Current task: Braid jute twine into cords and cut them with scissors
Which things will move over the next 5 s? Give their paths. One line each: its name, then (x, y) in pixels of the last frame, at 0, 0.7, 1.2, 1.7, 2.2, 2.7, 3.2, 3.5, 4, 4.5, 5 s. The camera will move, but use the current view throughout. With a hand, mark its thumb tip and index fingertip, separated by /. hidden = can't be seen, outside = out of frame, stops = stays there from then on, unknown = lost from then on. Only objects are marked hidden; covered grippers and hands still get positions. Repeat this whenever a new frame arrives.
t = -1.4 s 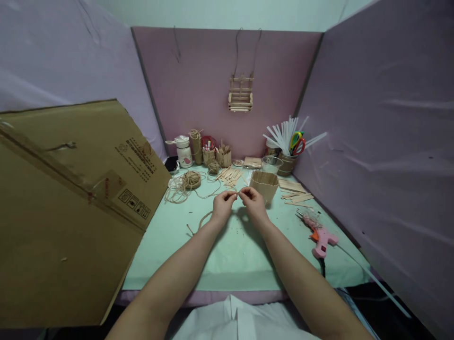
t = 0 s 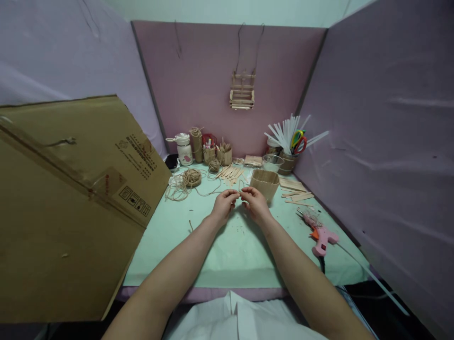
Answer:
braided jute twine cord: (239, 195) (239, 193) (237, 194) (238, 195) (238, 196) (244, 199) (244, 195) (244, 195) (243, 199) (248, 200) (240, 191)
left hand: (241, 194)/(238, 194) (240, 193)/(239, 193) (239, 190)/(238, 193) (237, 196)/(239, 199) (235, 197)/(238, 200) (244, 200)/(244, 203) (245, 197)/(247, 195) (245, 193)/(247, 197) (245, 197)/(246, 198) (250, 202)/(249, 203) (241, 190)/(241, 192)
right hand: (240, 191)/(243, 190) (241, 191)/(241, 192) (240, 190)/(239, 193) (241, 190)/(242, 194) (245, 189)/(248, 192) (249, 185)/(252, 190) (252, 183)/(254, 187) (252, 183)/(253, 187) (242, 190)/(242, 192) (247, 187)/(247, 192) (241, 189)/(244, 200)

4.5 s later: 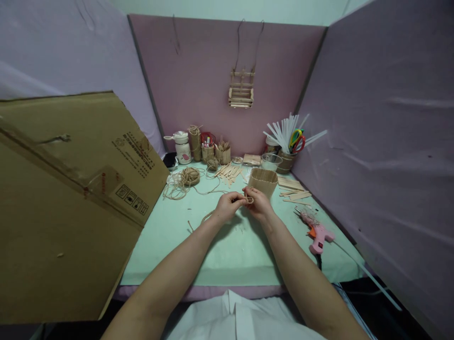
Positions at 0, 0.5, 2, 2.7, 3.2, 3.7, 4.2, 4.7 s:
braided jute twine cord: (246, 199) (238, 190) (238, 192) (240, 193) (239, 191) stops
left hand: (249, 200)/(248, 202) (239, 189)/(239, 191) (238, 192)/(239, 196) (241, 193)/(241, 197) (240, 192)/(238, 193) (238, 191)/(236, 192) (236, 193)/(234, 193) (239, 190)/(235, 192)

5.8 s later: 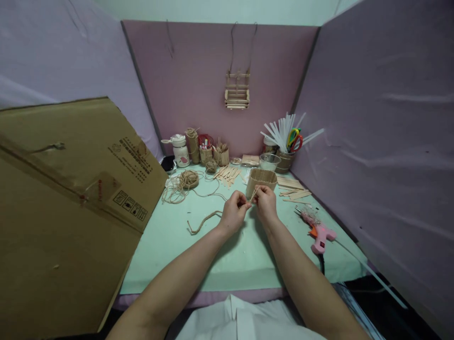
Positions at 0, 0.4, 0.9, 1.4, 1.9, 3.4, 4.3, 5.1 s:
braided jute twine cord: (250, 202) (240, 195) (240, 196) (241, 194) (246, 199) (239, 195) stops
left hand: (250, 204)/(245, 202) (241, 196)/(235, 194) (244, 196)/(240, 197) (241, 195)/(243, 194) (245, 199)/(249, 201) (238, 196)/(241, 196) (240, 195)/(242, 199) (241, 194)/(238, 195)
right hand: (256, 184)/(257, 189) (247, 190)/(246, 186) (241, 191)/(242, 192) (244, 191)/(242, 191) (246, 187)/(246, 190) (241, 190)/(241, 193) (240, 191)/(242, 195) (239, 192)/(238, 196)

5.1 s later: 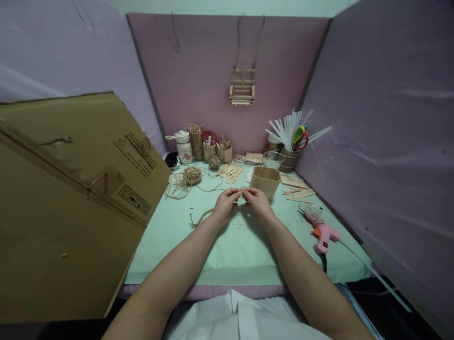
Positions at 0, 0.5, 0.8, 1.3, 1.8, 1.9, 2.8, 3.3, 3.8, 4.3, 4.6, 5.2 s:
braided jute twine cord: (242, 193) (239, 190) (241, 190) (242, 192) (242, 195) (243, 196) (251, 197) (248, 194) (247, 196) (254, 200) (243, 192) (242, 193)
left hand: (243, 192)/(241, 192) (242, 191)/(240, 190) (242, 192)/(241, 191) (243, 192)/(238, 191) (243, 196)/(242, 200) (243, 196)/(243, 203) (253, 198)/(259, 201) (249, 192)/(255, 195) (246, 196)/(252, 197) (256, 204)/(259, 210) (243, 194)/(248, 195) (241, 193)/(245, 197)
right hand: (242, 189)/(240, 193) (242, 189)/(240, 191) (242, 190)/(241, 193) (243, 188)/(242, 191) (241, 189)/(243, 193) (241, 189)/(245, 193) (256, 180)/(258, 187) (258, 177)/(254, 186) (246, 187)/(245, 190) (252, 182)/(253, 189) (248, 183)/(248, 189) (244, 188)/(244, 193)

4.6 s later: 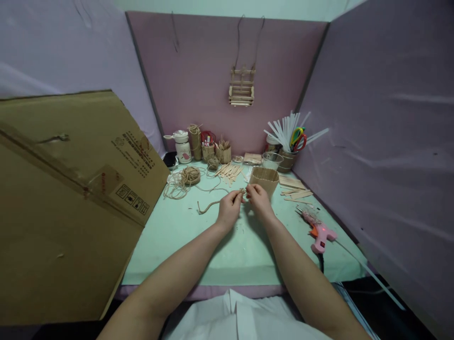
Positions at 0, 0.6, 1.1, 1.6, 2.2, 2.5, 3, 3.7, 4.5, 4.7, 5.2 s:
braided jute twine cord: (243, 193) (241, 193) (242, 192) (242, 192) (241, 192) (240, 193) (239, 193) (239, 190) (239, 192) (235, 199) (241, 192)
left hand: (242, 194)/(247, 196) (240, 193)/(244, 197) (243, 193)/(243, 194) (243, 194)/(244, 196) (242, 192)/(241, 195) (241, 192)/(239, 194) (241, 192)/(238, 194) (241, 191)/(239, 191) (240, 192)/(238, 192) (238, 191)/(236, 194) (242, 193)/(240, 193)
right hand: (247, 184)/(247, 189) (243, 188)/(243, 193) (244, 186)/(245, 191) (243, 187)/(244, 192) (242, 188)/(243, 193) (241, 189)/(241, 193) (240, 191)/(241, 195) (242, 189)/(240, 192) (241, 191)/(241, 192) (239, 193)/(238, 195) (241, 190)/(242, 192)

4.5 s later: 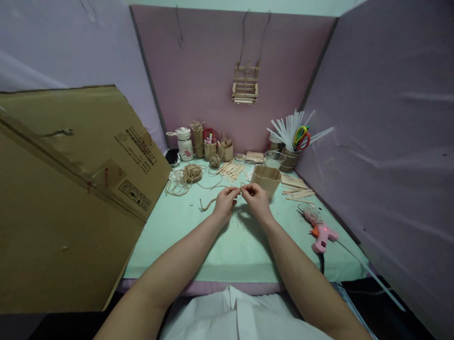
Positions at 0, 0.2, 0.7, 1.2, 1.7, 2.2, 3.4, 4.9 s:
braided jute twine cord: (240, 190) (236, 197) (242, 190) (243, 192) (246, 195) (254, 198) (245, 193) (241, 193)
left hand: (241, 190)/(239, 190) (239, 189)/(237, 192) (243, 191)/(241, 191) (243, 193)/(243, 196) (246, 195)/(247, 201) (253, 202)/(255, 209) (246, 194)/(249, 199) (241, 192)/(245, 192)
right hand: (242, 189)/(242, 190) (240, 191)/(240, 193) (242, 188)/(243, 190) (242, 187)/(245, 191) (246, 185)/(248, 190) (256, 181)/(259, 188) (249, 182)/(245, 185) (244, 190)/(240, 190)

